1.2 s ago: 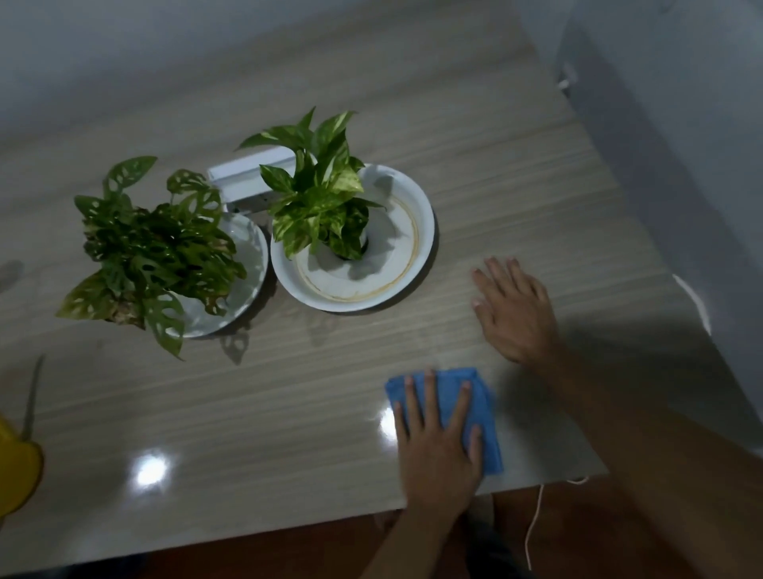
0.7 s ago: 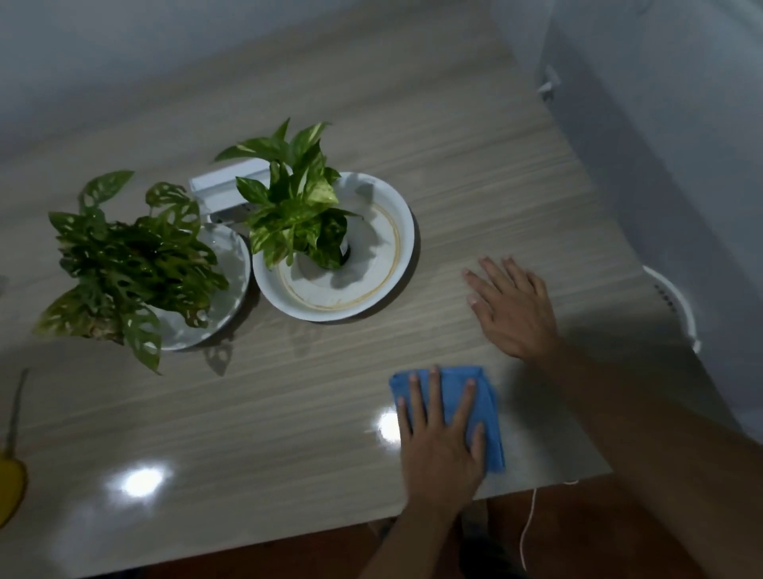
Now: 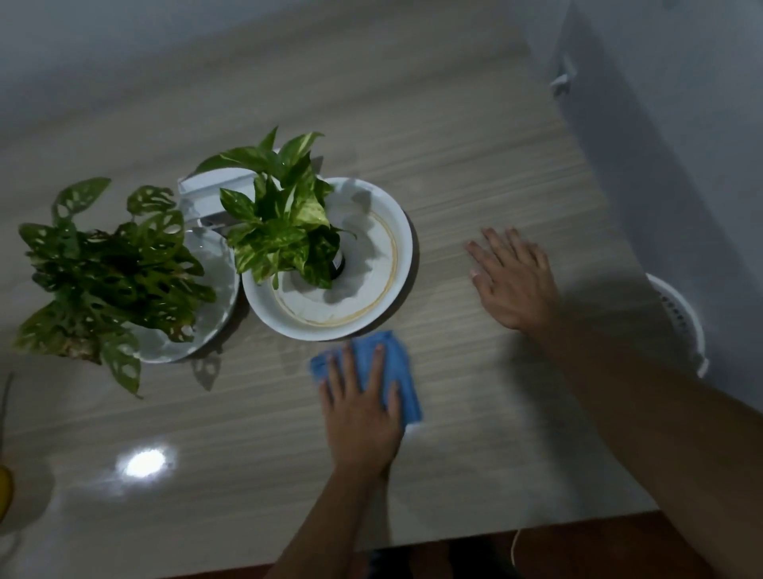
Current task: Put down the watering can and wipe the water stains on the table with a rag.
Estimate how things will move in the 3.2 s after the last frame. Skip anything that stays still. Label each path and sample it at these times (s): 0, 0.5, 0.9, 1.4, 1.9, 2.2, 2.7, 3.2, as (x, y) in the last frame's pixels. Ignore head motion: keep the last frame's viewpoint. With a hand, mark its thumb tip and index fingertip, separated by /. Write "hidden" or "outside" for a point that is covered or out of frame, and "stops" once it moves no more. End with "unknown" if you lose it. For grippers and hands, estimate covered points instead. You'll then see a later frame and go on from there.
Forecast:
blue folded rag: (366, 384) (306, 432) (321, 420) (361, 417) (361, 418) (358, 419) (214, 462) (22, 519)
left hand: (389, 385)/(370, 348) (327, 427)/(308, 392) (347, 421)/(332, 382) (388, 416)/(374, 373) (331, 416)/(308, 424) (330, 424)/(323, 424) (176, 481)/(162, 485) outside
right hand: (476, 272)/(475, 244) (477, 308)/(477, 276) (458, 361)/(457, 325) (457, 361)/(456, 322) (390, 397)/(414, 395) (393, 412)/(401, 409) (243, 457)/(251, 446) (51, 509)/(53, 484)

